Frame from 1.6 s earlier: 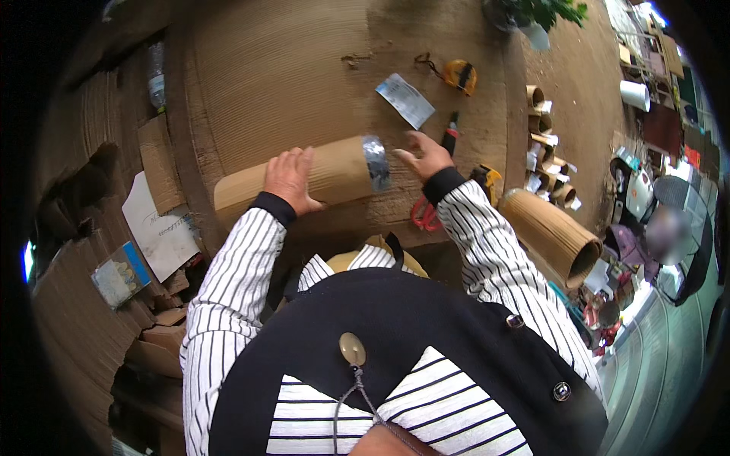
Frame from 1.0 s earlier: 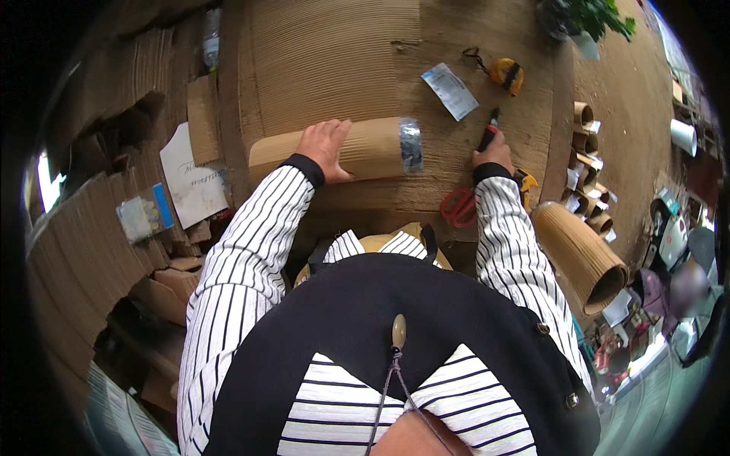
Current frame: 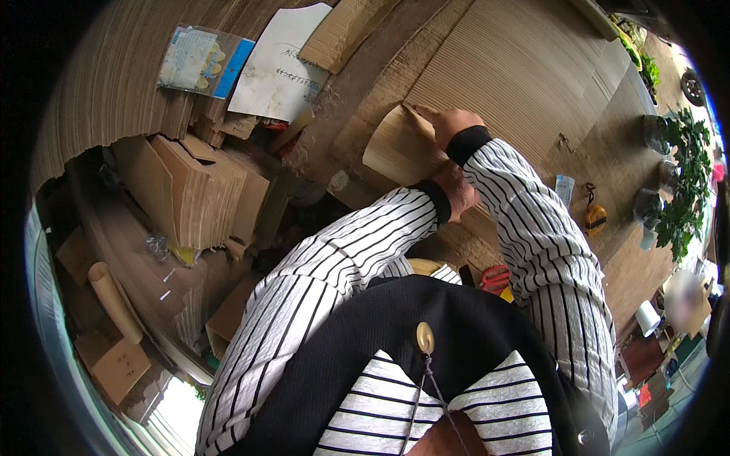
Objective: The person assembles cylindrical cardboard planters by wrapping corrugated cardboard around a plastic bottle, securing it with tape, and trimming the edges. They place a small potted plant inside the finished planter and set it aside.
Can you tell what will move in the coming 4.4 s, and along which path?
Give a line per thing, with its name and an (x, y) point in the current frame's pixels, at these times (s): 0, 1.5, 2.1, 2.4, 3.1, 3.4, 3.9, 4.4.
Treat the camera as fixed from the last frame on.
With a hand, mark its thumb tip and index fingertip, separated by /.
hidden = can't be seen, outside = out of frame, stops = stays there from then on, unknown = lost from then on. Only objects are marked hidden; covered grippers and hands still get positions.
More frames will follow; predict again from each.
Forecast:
rolled cardboard tube with plant inside: (433, 169) (442, 172) (445, 179) (446, 180) (442, 185) (431, 191) (439, 208) (438, 222)
red and black utility knife: (420, 116) (562, 241) stops
flat corrugated cardboard sheet: (508, 71) (502, 86) (497, 87) (521, 93) stops
yellow tape dispenser with tape roll: (508, 294) (508, 294) (508, 294) (508, 294) (508, 294) (508, 294) (508, 294) (524, 299)
left hand: (450, 218)/(461, 199) (445, 209)/(479, 173) (444, 213)/(478, 177) (448, 215)/(479, 179) (502, 186)/(499, 177) (500, 203)/(498, 203) (475, 235)/(487, 221) (451, 249)/(476, 235)
right hand: (443, 133)/(421, 106) (507, 157)/(521, 168) (533, 133)/(539, 128) (539, 167)/(564, 162) (480, 246)/(507, 206) (474, 251)/(497, 221) (468, 248)/(474, 235) (510, 291)/(530, 300)

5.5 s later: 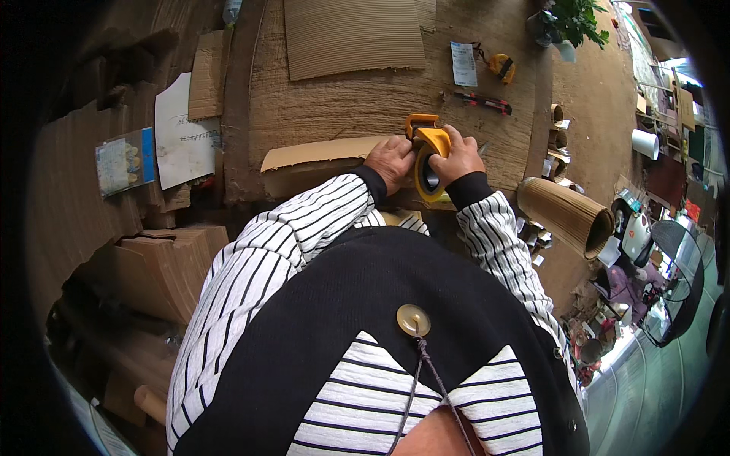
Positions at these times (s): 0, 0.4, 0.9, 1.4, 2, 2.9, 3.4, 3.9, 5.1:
rolled cardboard tube with plant inside: (342, 161) (345, 165) (347, 158) (342, 159) (355, 159) (349, 100) (357, 92) (326, 157) (297, 86)
yellow tape dispenser with tape roll: (429, 157) (437, 166) (425, 215) (419, 215) (422, 236) (428, 211) (413, 139) (396, 177) (380, 103)
left hand: (410, 180)/(415, 152) (412, 187)/(418, 161) (409, 174)/(419, 149) (395, 171)/(413, 136) (391, 166)/(406, 118) (387, 115)/(400, 66) (394, 96)/(401, 75) (356, 148)/(371, 102) (352, 95)/(356, 47)
right hand: (433, 158)/(449, 128) (424, 159)/(441, 141) (427, 220)/(445, 187) (417, 227)/(432, 197) (414, 256)/(427, 230) (411, 232)/(431, 201) (402, 158)/(415, 133) (386, 204)/(401, 173) (372, 133)/(386, 99)

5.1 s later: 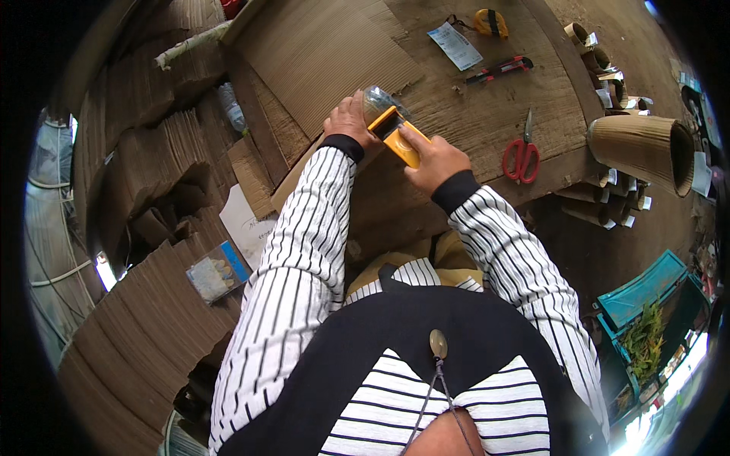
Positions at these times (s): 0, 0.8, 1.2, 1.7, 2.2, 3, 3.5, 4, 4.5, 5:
rolled cardboard tube with plant inside: (331, 154) (346, 148) (407, 224) (368, 198) (358, 170) (342, 155) (345, 154) (364, 165) (366, 167) (363, 148)
yellow tape dispenser with tape roll: (398, 138) (415, 146) (476, 238) (454, 215) (428, 173) (435, 174) (467, 186) (460, 138) (476, 147) (471, 130)
left hand: (382, 137)/(358, 92) (375, 132)/(367, 93) (434, 204)/(440, 171) (415, 187)/(390, 136) (373, 145)/(356, 109) (376, 138)/(354, 93) (382, 141)/(364, 96) (410, 188)/(385, 138) (410, 189)/(389, 137) (429, 170)/(416, 117)
right hand: (411, 166)/(405, 129) (427, 168)/(419, 138) (486, 264)/(486, 232) (467, 246)/(466, 209) (441, 200)/(435, 167) (448, 200)/(439, 165) (472, 196)/(478, 160) (477, 148)/(464, 111) (497, 157)/(475, 143) (483, 133)/(464, 112)

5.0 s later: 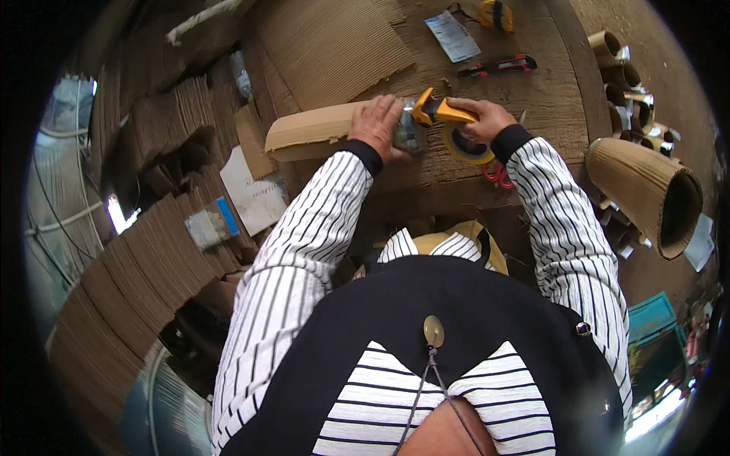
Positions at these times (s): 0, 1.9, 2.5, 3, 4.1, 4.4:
rolled cardboard tube with plant inside: (343, 130) (353, 172) (351, 156) (357, 144) (366, 120) (335, 136)
yellow tape dispenser with tape roll: (454, 123) (455, 161) (469, 226) (354, 235) (446, 223) (472, 209)
left hand: (406, 156)/(399, 103) (392, 196)/(369, 144) (410, 158)/(403, 110) (406, 117)/(398, 83) (282, 130)/(283, 121) (299, 118)/(296, 99)
right hand: (466, 128)/(451, 104) (467, 166)/(451, 147) (477, 228)/(471, 200) (377, 237)/(364, 221) (448, 249)/(459, 214) (473, 223)/(484, 186)

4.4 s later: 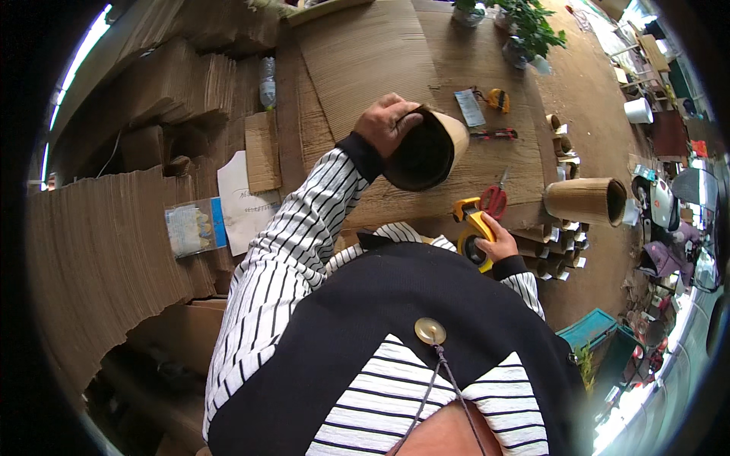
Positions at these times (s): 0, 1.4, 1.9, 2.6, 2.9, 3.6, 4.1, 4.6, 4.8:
rolled cardboard tube with plant inside: (428, 146) (471, 198) (462, 200) (456, 200) (465, 206) (410, 203) (382, 205) (368, 213) (360, 210)
yellow tape dispenser with tape roll: (474, 231) (550, 195) (545, 192) (539, 200) (530, 203) (502, 203) (465, 191) (440, 234) (436, 223)
left hand: (418, 120)/(418, 106) (504, 181)/(496, 157) (422, 133)/(416, 122) (413, 210)/(411, 196) (428, 221)/(435, 195) (368, 230)/(363, 211) (356, 252)/(341, 220) (324, 258)/(332, 224) (315, 249)/(321, 217)
right hand: (477, 242)/(484, 214) (525, 223)/(530, 187) (524, 218)/(521, 184) (508, 204)/(495, 176) (498, 207)/(484, 179) (469, 201)/(450, 177) (434, 185)/(411, 166) (433, 230)/(416, 213) (433, 223)/(432, 211)

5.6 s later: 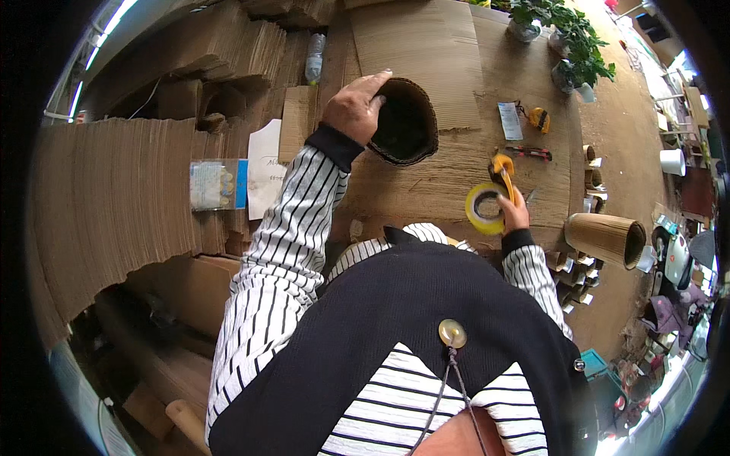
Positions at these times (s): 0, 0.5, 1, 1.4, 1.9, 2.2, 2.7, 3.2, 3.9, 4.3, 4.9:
rolled cardboard tube with plant inside: (401, 121) (424, 156) (473, 177) (485, 169) (463, 167) (469, 169) (492, 170) (492, 170) (485, 172) (488, 180) (490, 180)
yellow tape dispenser with tape roll: (494, 196) (527, 242) (550, 225) (557, 204) stops
white and blue paper label: (510, 121) (510, 121) (510, 121) (510, 121) (508, 111) (499, 93) (573, 151) (553, 207) (566, 185) (529, 148) (507, 140)
left hand: (381, 98)/(386, 73) (430, 120)/(416, 112) (464, 144)/(460, 132) (453, 160)/(476, 124) (443, 157)/(443, 127) (448, 143)/(449, 126) (507, 152)/(514, 148) (500, 226)/(510, 217) (481, 174)/(489, 138) (480, 178)/(491, 152) (484, 179)/(496, 153)
right hand: (499, 196)/(506, 183) (528, 245)/(533, 238) (539, 223)/(541, 213) (513, 167)/(518, 156) (487, 124)/(496, 116) (497, 110)/(498, 106) (540, 159)/(549, 140) (527, 218)/(528, 210) (553, 189)/(558, 184) (511, 148)/(515, 140) (508, 146)/(514, 143)

